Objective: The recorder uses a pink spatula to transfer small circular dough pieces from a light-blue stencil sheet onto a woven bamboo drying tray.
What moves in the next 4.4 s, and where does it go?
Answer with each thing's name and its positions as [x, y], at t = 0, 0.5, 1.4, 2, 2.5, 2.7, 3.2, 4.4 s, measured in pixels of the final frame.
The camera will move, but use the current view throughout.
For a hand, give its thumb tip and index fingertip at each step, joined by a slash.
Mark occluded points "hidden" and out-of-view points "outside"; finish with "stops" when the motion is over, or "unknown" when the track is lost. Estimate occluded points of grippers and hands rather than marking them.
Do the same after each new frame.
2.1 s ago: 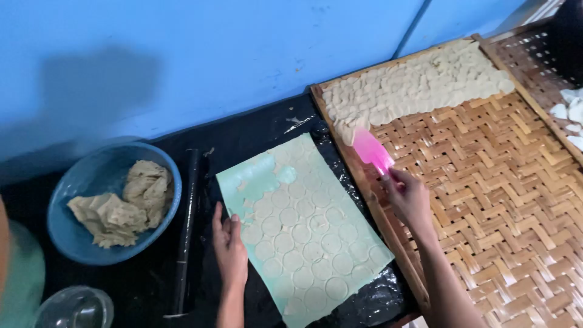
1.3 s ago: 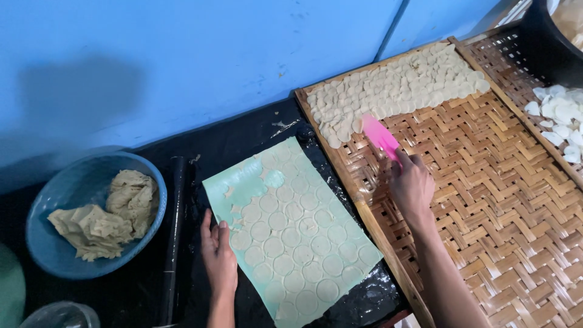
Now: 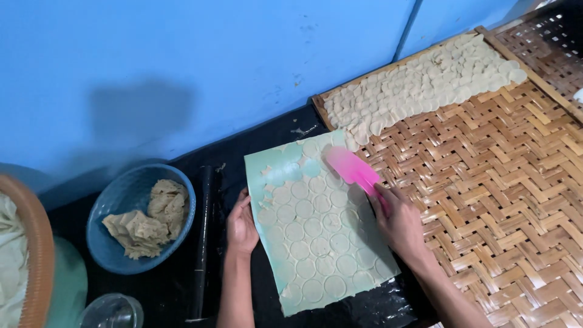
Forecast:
pink spatula: [355, 169] [343, 166] [338, 162] [383, 156] [384, 163] [388, 162] [359, 171] [352, 176]
small round dough piece: [311, 149] [311, 149] [313, 150] [354, 139] [356, 146] stops
right hand: [375, 200]/[377, 187] [361, 196]/[362, 179] [356, 188]/[359, 178] [394, 183]/[397, 176] [400, 184]/[403, 178] [402, 183]/[407, 175] [378, 199]/[381, 187] [373, 201]/[376, 193]

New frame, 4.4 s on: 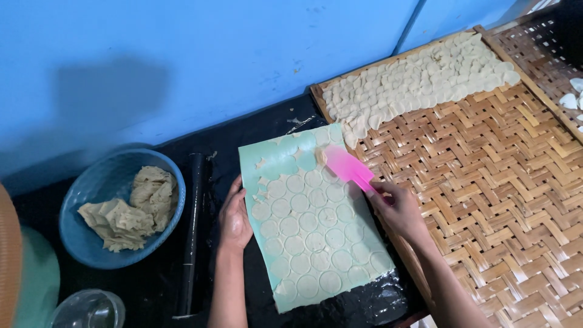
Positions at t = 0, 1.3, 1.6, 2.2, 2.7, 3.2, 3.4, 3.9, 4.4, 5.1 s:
pink spatula: [349, 168] [393, 150] [359, 156] [350, 153] [348, 150] [399, 142] [392, 143] [403, 139] [369, 155] [362, 153]
small round dough piece: [322, 157] [361, 141] hidden hidden hidden hidden hidden hidden hidden hidden
small round dough piece: [322, 138] [322, 138] [322, 138] [324, 138] [324, 132] [376, 123] [372, 125] [369, 129] stops
right hand: [369, 193]/[372, 185] [405, 176]/[411, 169] [376, 181]/[381, 172] [363, 176]/[368, 168] [368, 177]/[364, 176] [411, 170]/[415, 164] [404, 168]/[408, 162] [414, 167]/[420, 158] [383, 179]/[388, 172] [376, 174]/[378, 170]

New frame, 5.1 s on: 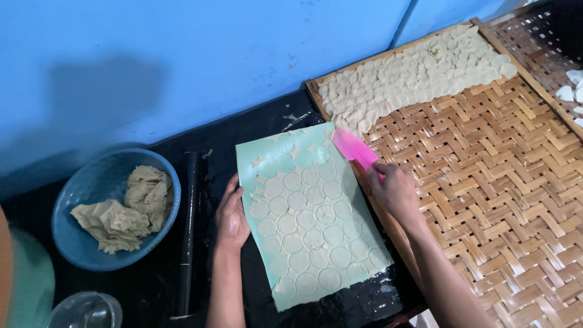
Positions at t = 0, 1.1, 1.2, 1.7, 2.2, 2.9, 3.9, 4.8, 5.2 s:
pink spatula: [356, 149] [396, 142] [401, 139] [372, 159] [370, 166] [364, 164] [356, 178] [402, 134] [412, 133]
small round dough piece: [332, 132] [376, 126] [367, 123] [367, 123] [367, 123] [367, 123] [367, 123] hidden hidden
small round dough piece: hidden [326, 169] [326, 169] [326, 169] [326, 169] [326, 169] [329, 170] [384, 117] [385, 120]
right hand: [370, 171]/[373, 166] [409, 163]/[413, 159] [413, 161]/[418, 157] [390, 183]/[395, 175] [387, 189]/[392, 182] [378, 185]/[382, 179] [376, 201]/[379, 191] [412, 155]/[416, 153] [420, 158]/[426, 149]

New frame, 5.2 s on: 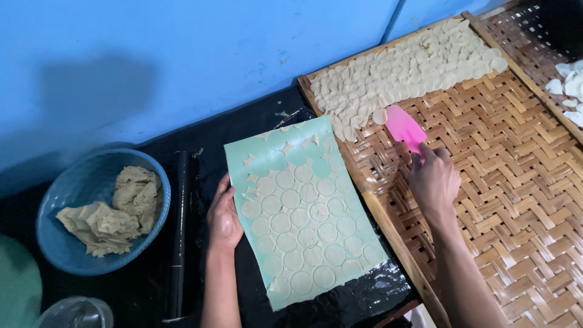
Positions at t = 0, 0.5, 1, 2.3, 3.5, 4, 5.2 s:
pink spatula: [406, 130] [397, 134] [401, 129] [336, 173] [409, 125] [366, 186] [352, 196]
small round dough piece: [303, 173] [303, 173] [303, 173] [306, 165] [375, 115] stops
right hand: [415, 155]/[421, 146] [409, 157]/[414, 151] [412, 160]/[415, 146] [360, 198]/[354, 191] [419, 157]/[424, 144] [387, 214]/[391, 202] [377, 220]/[378, 208]

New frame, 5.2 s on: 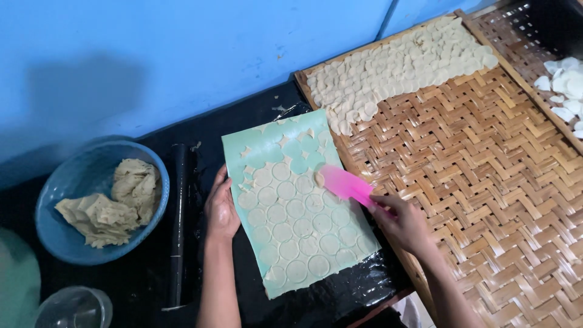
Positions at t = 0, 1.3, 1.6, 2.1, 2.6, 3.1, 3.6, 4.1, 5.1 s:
pink spatula: [348, 186] [407, 118] [407, 120] [368, 155] [332, 171] [327, 162] [325, 171] [324, 171] [413, 116]
light-blue stencil sheet: [298, 203] [299, 203] [300, 202] [287, 182] [289, 186] [290, 187] [291, 188] [291, 189] [286, 192]
small round dough piece: [321, 178] [385, 102] [378, 103] [378, 103] [378, 103] [378, 103] [378, 103] [378, 103] hidden
small round dough piece: [304, 184] [304, 184] [304, 184] [304, 184] [304, 184] [304, 184] [295, 164] [294, 163] [400, 97]
left hand: [228, 180]/[232, 161] [233, 178]/[237, 160] [231, 178]/[233, 162] [217, 162]/[221, 145] [218, 167]/[222, 150] [219, 167]/[222, 150] [221, 166]/[224, 149] [220, 167]/[222, 151] [221, 170]/[224, 154]
right hand: [372, 209]/[373, 198] [421, 142]/[424, 131] [420, 149]/[422, 138] [390, 186]/[391, 173] [355, 195]/[354, 181] [350, 185]/[349, 173] [352, 191]/[348, 178] [351, 190]/[351, 183] [424, 139]/[428, 135]

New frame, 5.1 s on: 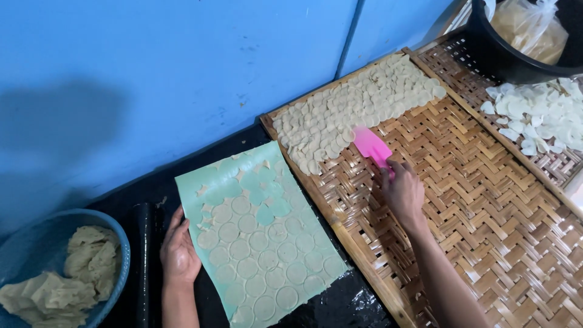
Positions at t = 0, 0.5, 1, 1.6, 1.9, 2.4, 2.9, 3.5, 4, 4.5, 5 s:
pink spatula: [373, 148] [361, 161] [289, 209] [275, 202] [270, 196] [273, 203] [320, 176] [382, 143] [385, 143] [326, 184] [381, 142]
small round dough piece: [358, 131] [341, 135] [341, 135] [341, 135] [341, 135] [341, 135] hidden hidden hidden hidden hidden
small round dough piece: [240, 205] [240, 205] [240, 205] [240, 205] [240, 205] [244, 198] [292, 164] [361, 130] [362, 131] [295, 175] [359, 126]
right hand: [386, 169]/[389, 163] [378, 192]/[380, 179] [318, 234]/[315, 218] [299, 225]/[298, 210] [297, 220]/[294, 206] [300, 221]/[296, 208] [342, 200]/[341, 193] [392, 163]/[398, 157] [397, 171]/[398, 157] [348, 212]/[350, 196] [392, 167]/[396, 160]

